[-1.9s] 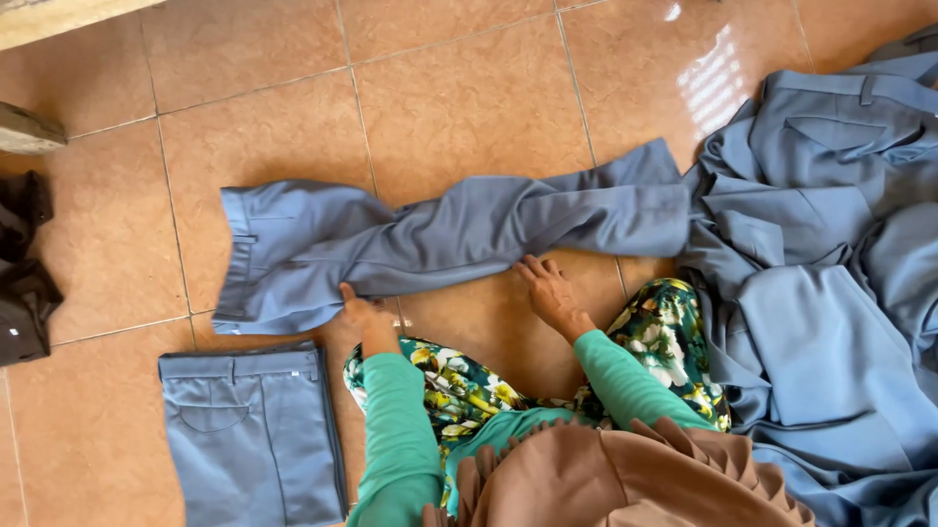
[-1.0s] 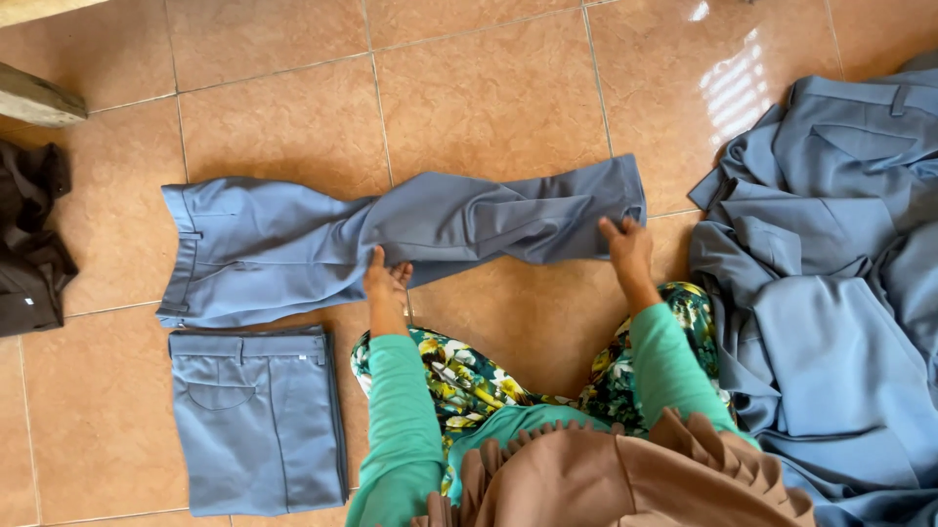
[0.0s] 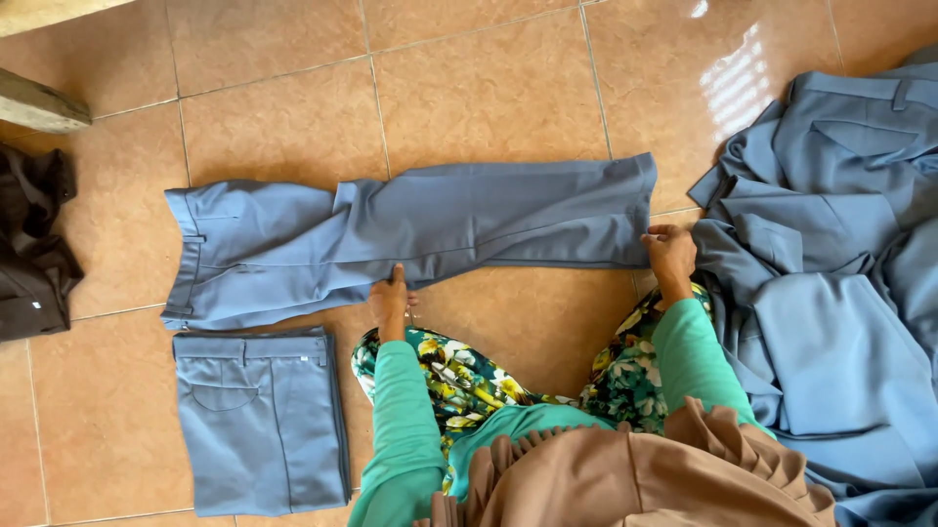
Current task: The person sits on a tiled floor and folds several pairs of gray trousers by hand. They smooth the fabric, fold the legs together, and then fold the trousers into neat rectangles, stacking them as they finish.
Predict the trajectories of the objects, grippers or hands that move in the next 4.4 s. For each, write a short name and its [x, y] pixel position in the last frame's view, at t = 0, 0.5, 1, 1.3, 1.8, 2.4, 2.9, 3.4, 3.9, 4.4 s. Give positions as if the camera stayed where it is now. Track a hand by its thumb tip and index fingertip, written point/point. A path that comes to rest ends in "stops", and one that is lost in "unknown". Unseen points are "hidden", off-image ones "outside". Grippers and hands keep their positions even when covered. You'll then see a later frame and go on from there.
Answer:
blue-gray trousers: [407, 230] [412, 231] [410, 229] [409, 226] [410, 225] [414, 232] [409, 232] [422, 257] [450, 250] [450, 240]
left hand: [403, 268]/[409, 288] [389, 263]/[393, 280] [383, 204]/[380, 227] [444, 249]/[439, 227] [428, 232]/[424, 229] [445, 279]/[453, 267] [446, 267]/[446, 264] [459, 310]/[459, 283] [499, 311]/[490, 298] [388, 260]/[392, 265]
right hand: [643, 237]/[650, 232] [633, 234]/[644, 234] [656, 189]/[667, 186] [646, 222]/[650, 199] [664, 171]/[665, 158] [643, 277]/[644, 272] [641, 269]/[643, 265] [694, 232]/[676, 217] [745, 244]/[713, 230] [744, 242]/[721, 230]

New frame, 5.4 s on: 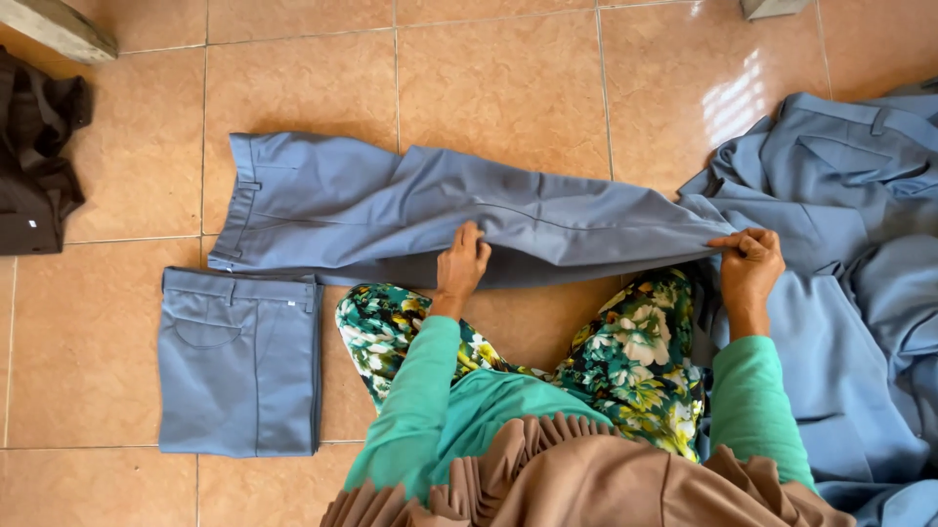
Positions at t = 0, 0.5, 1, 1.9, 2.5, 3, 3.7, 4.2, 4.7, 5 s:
blue-gray trousers: [457, 212] [472, 224] [484, 165] [495, 217] [482, 219] [469, 215] [461, 222] [450, 218] [453, 218] [483, 211]
left hand: [482, 246]/[478, 237] [483, 288]/[488, 286] [465, 217]/[465, 193] [565, 292]/[581, 255] [468, 281]/[472, 277] [433, 271]/[424, 276] [428, 276]/[381, 267] [439, 250]/[465, 251] [455, 259]/[437, 239] [477, 263]/[471, 238]
right hand: [733, 250]/[716, 235] [732, 246]/[715, 233] [787, 210]/[771, 184] [767, 209]/[779, 208] [686, 198]/[695, 181] [625, 205]/[638, 191] [612, 208]/[624, 184] [482, 246]/[492, 214] [599, 247]/[617, 240] [630, 209]/[632, 226]

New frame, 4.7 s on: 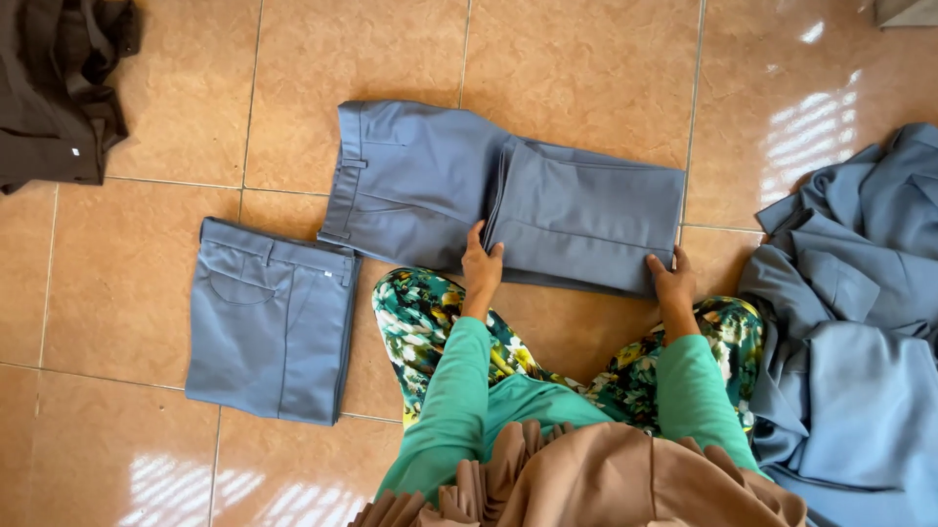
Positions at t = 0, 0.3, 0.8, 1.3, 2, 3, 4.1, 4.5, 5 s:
blue-gray trousers: [503, 201] [543, 202] [556, 203] [545, 204] [541, 228] [556, 193] [561, 201] stops
left hand: [500, 246]/[484, 222] [524, 254]/[522, 227] [511, 240]/[507, 226] [458, 237]/[450, 230] [491, 251]/[488, 244] [476, 238]/[463, 235] [491, 182]/[479, 188] [480, 171]/[480, 177] [483, 180]/[476, 182]
right hand: [652, 253]/[672, 248] [714, 225]/[712, 245] [589, 211]/[599, 201] [568, 284]/[582, 247] [585, 305]/[593, 259] [610, 290]/[612, 288] [649, 200]/[646, 207] [657, 191]/[657, 195] [652, 210]/[658, 210]

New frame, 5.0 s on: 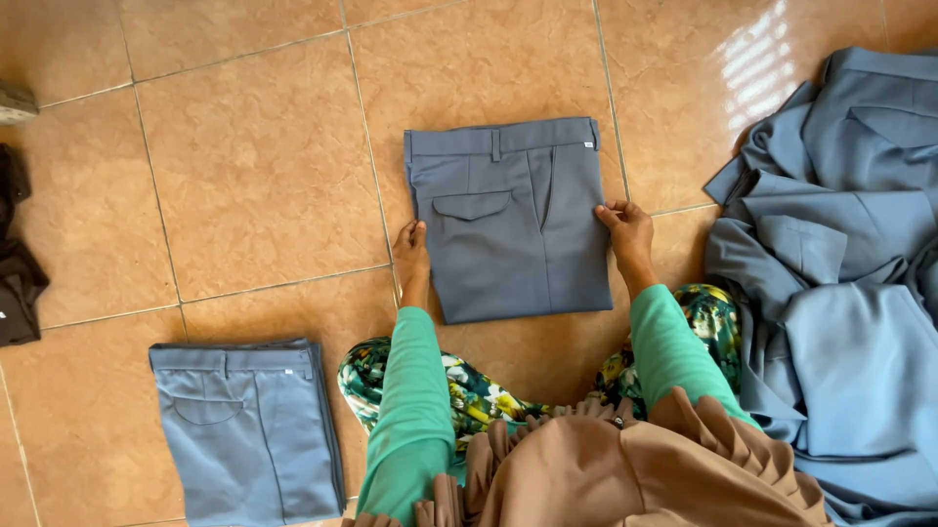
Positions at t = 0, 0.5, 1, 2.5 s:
blue-gray trousers: [510, 220] [516, 228] [517, 239] [222, 459]
left hand: [422, 220]/[417, 221] [445, 307]/[424, 278] [539, 321]/[534, 322] outside/[251, 524]
right hand: [599, 207]/[606, 205] [601, 289]/[614, 269] [573, 322]/[581, 319] [267, 373]/[265, 345]

